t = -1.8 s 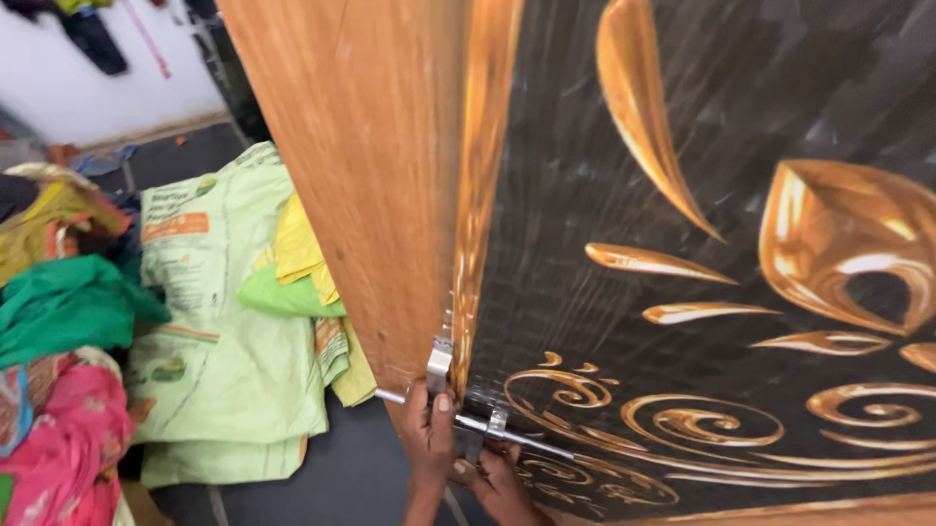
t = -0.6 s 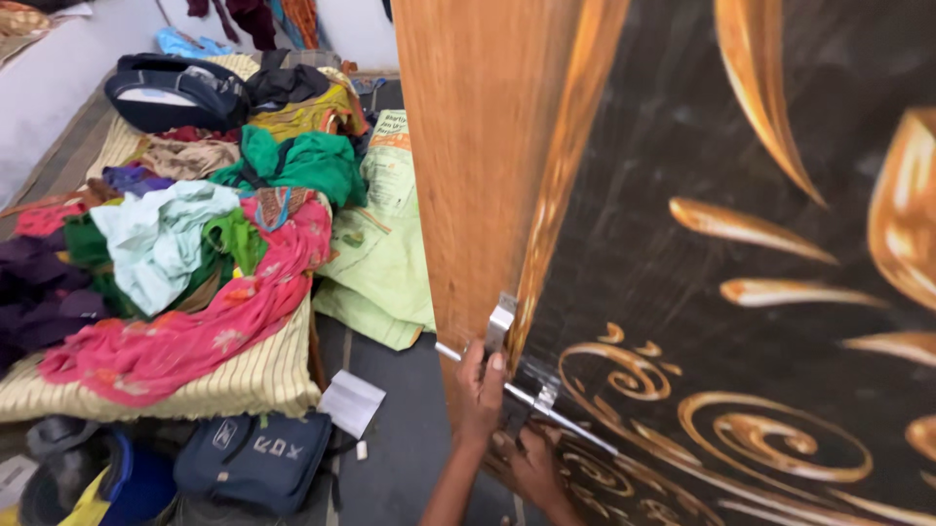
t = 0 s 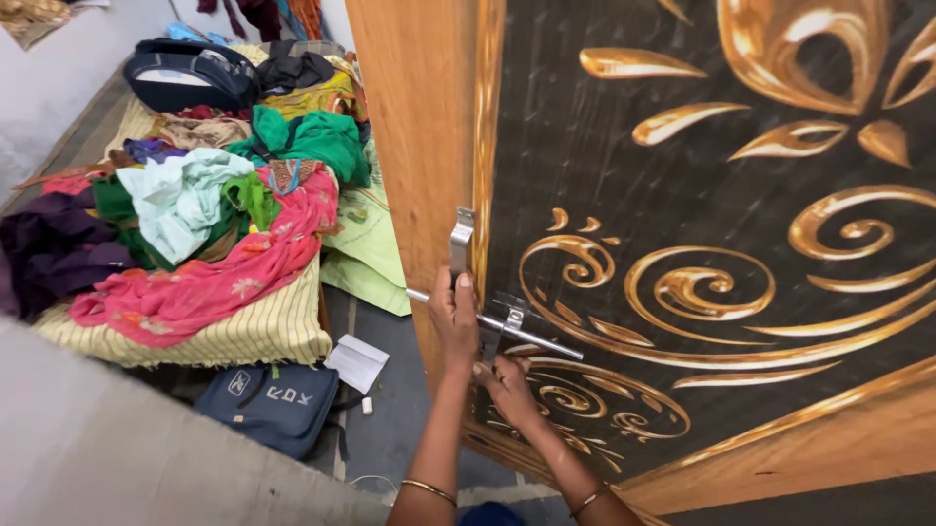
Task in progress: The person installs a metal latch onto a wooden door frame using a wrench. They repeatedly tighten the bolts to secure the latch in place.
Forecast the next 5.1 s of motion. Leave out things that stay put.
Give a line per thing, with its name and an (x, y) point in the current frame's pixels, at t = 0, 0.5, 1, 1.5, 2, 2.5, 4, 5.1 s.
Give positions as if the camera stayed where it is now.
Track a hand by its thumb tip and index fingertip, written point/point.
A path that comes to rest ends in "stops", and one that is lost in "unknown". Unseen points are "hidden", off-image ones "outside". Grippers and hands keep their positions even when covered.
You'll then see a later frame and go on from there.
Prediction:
wooden door with black and gold floral panel: (643, 226) (611, 233) (610, 217) (608, 196) (606, 198) (600, 194) (614, 183) (612, 195)
steel sliding bolt latch with hasp: (494, 329) (475, 377) (475, 372) (472, 372) (486, 367) (497, 377) (467, 377) (462, 369)
left hand: (464, 277)/(468, 287) (439, 328)/(445, 336) (440, 326)/(440, 318) (442, 322)/(447, 327) (450, 319)/(454, 315) (444, 326)/(452, 329) (462, 304)/(452, 335) (466, 302)/(460, 326)
right hand: (477, 370)/(483, 373) (463, 414)/(467, 413) (470, 417)/(465, 411) (472, 423)/(464, 410) (477, 415)/(480, 415) (475, 425)/(471, 414) (441, 399)/(430, 398) (446, 382)/(441, 403)

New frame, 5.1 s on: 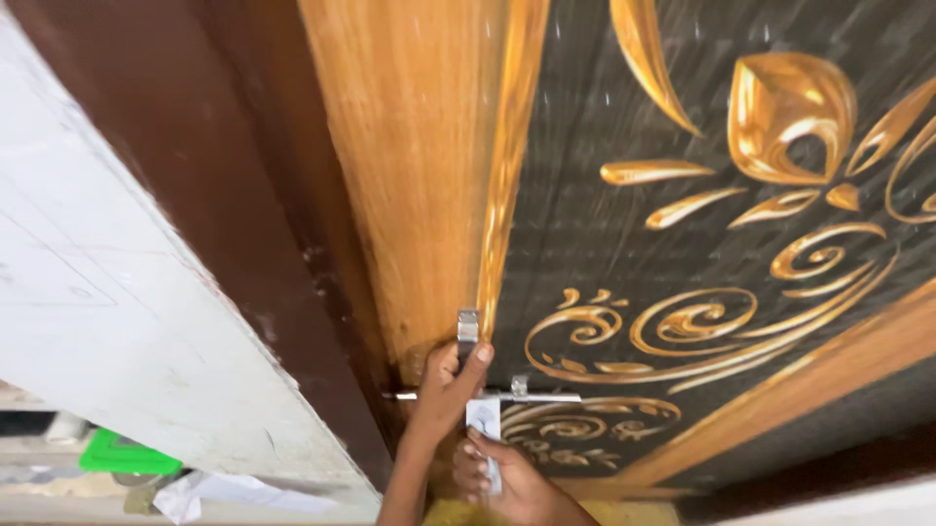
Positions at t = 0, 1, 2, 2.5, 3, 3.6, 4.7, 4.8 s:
wooden door with black and gold floral panel: (600, 226) (586, 238) (587, 200) (600, 215) (596, 169) (636, 180) (682, 156) (684, 166)
steel sliding bolt latch with hasp: (486, 409) (497, 400) (492, 398) (494, 394) (497, 342) (515, 316) (551, 297) (553, 295)
left hand: (485, 348)/(481, 370) (479, 348)/(481, 372) (468, 346)/(471, 366) (469, 334)/(471, 355) (476, 272)/(476, 291) (502, 246)/(503, 267) (548, 215)/(543, 232) (552, 212)/(545, 231)
right hand: (473, 426)/(474, 448) (493, 422)/(509, 429) (492, 426)/(505, 423) (492, 420)/(505, 420) (490, 361)/(497, 365) (508, 334)/(508, 337) (537, 314)/(540, 314) (538, 312)/(543, 312)

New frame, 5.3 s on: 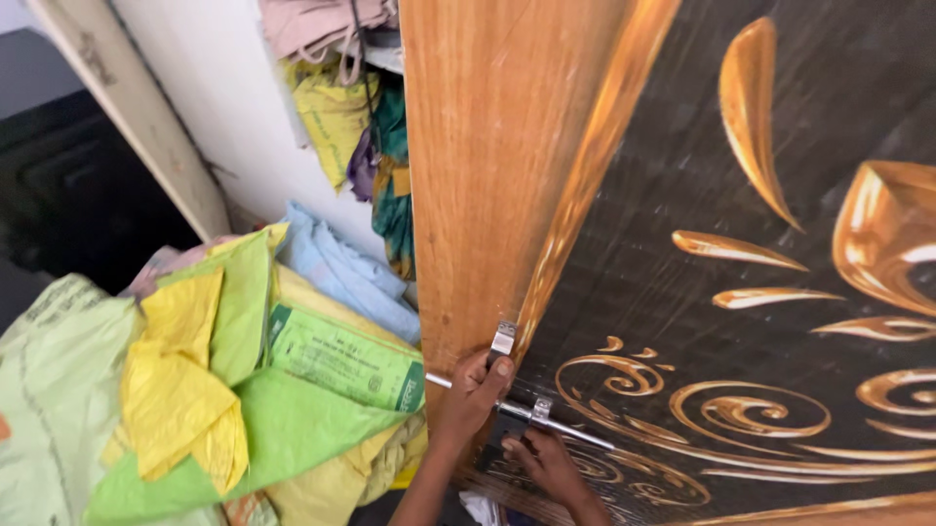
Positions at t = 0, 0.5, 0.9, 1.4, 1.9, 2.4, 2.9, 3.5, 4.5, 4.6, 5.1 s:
wooden door with black and gold floral panel: (673, 256) (682, 274) (678, 278) (683, 275) (684, 269) (653, 249) (635, 265) (626, 324) (570, 309) (567, 302) (548, 327)
steel sliding bolt latch with hasp: (516, 415) (524, 419) (523, 422) (521, 418) (519, 411) (508, 412) (504, 429) (498, 490) outside outside outside
left hand: (507, 363)/(503, 384) (516, 371)/(511, 387) (515, 375)/(511, 389) (514, 373)/(512, 387) (510, 363)/(507, 379) (495, 361)/(495, 376) (490, 379)/(491, 392) (487, 477)/(486, 482) outside outside outside
right hand: (508, 444)/(511, 446) (515, 441)/(517, 443) (511, 442)/(514, 441) (510, 440)/(513, 440) (510, 437)/(513, 436) (499, 444)/(504, 443) (495, 460)/(499, 457) outside/(502, 522) outside outside outside

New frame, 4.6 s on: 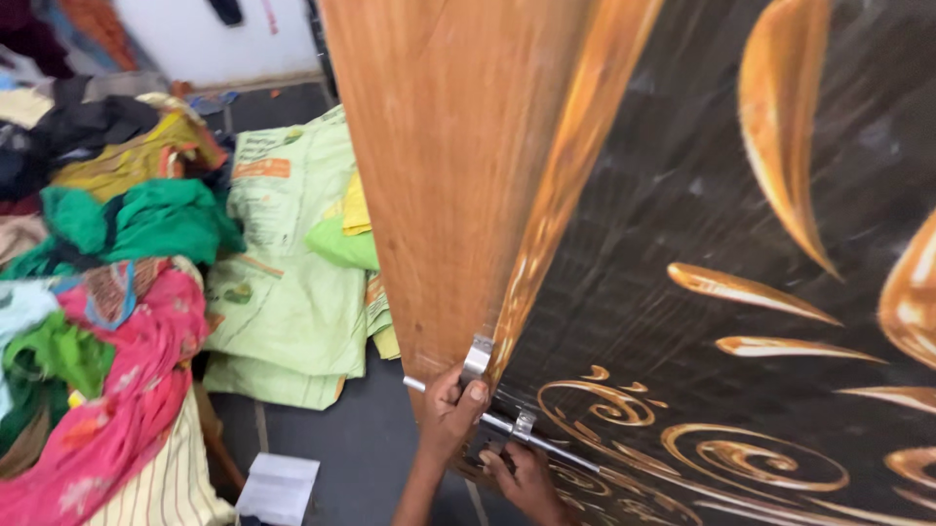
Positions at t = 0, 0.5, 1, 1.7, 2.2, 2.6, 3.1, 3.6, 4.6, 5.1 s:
wooden door with black and gold floral panel: (658, 256) (628, 260) (601, 280) (679, 479) (626, 480) (610, 460) (605, 479) (621, 523) (647, 504) (626, 488)
steel sliding bolt latch with hasp: (499, 427) (491, 425) (476, 454) outside outside outside outside outside outside outside
left hand: (483, 385)/(486, 387) (475, 376)/(480, 364) (454, 415)/(460, 401) outside outside outside outside outside outside outside
right hand: (490, 458)/(493, 453) (481, 459)/(485, 458) (470, 488)/(474, 487) outside outside outside outside outside outside outside

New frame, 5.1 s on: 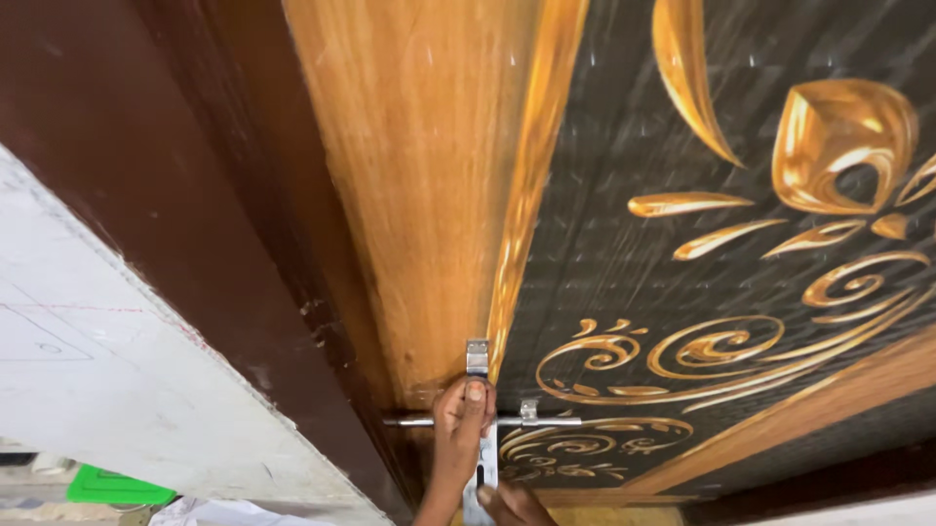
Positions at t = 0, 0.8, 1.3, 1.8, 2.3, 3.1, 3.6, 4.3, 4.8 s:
wooden door with black and gold floral panel: (614, 241) (604, 251) (610, 231) (617, 244) (620, 242) (590, 225) (574, 215) (575, 201) (604, 153)
steel sliding bolt latch with hasp: (487, 434) (484, 427) (481, 430) (485, 429) (505, 428) (499, 423) (496, 422) (496, 414) (512, 354)
left hand: (477, 384)/(489, 409) (472, 384)/(484, 410) (477, 381)/(490, 401) (473, 384)/(486, 405) (479, 379)/(489, 402) (476, 386)/(482, 403) (469, 381)/(481, 397) (475, 375)/(482, 391) (494, 288)/(498, 307)
right hand: (488, 490)/(474, 484) (469, 489)/(461, 499) (480, 454)/(459, 464) (474, 467)/(458, 477) (503, 456)/(486, 479) (497, 454)/(519, 451) (497, 456)/(511, 447) (498, 451)/(505, 442) (505, 381)/(508, 364)

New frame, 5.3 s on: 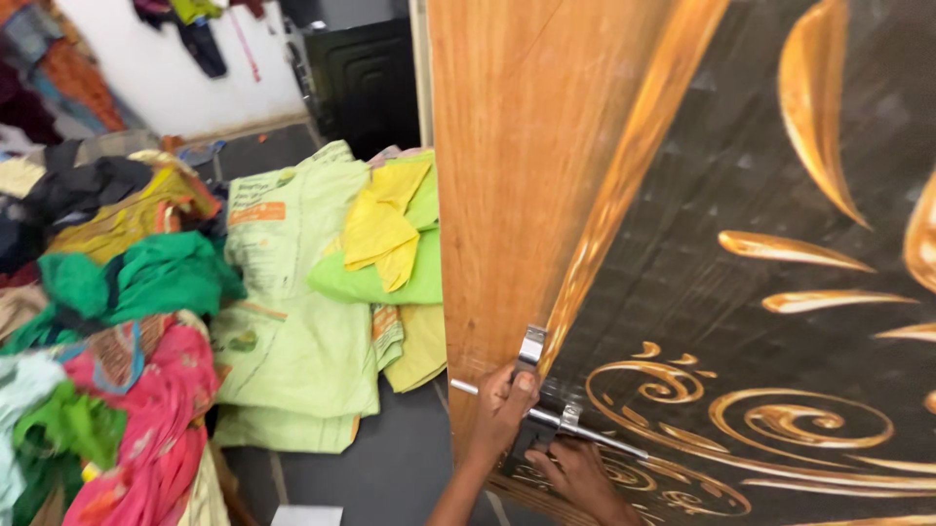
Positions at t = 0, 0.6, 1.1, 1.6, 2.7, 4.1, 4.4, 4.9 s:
wooden door with black and gold floral panel: (687, 263) (731, 215) (781, 225) (846, 269) (817, 288) (788, 252) (769, 243) (754, 252)
steel sliding bolt latch with hasp: (543, 421) (553, 391) (573, 376) (600, 374) (596, 370) (574, 355) (571, 362) (564, 383)
left hand: (529, 374)/(530, 393) (541, 330)/(541, 348) (568, 311)/(566, 328) (600, 311)/(598, 326) (595, 307)/(589, 322) (582, 288)/(577, 304) (573, 293)/(570, 311) (563, 316)/(557, 337)
right hand: (531, 459)/(548, 461) (535, 421)/(543, 402) (547, 396)/(561, 375) (579, 385)/(585, 383) (571, 380)/(576, 381) (549, 381)/(542, 383) (545, 387)/(545, 400) (539, 412)/(531, 425)

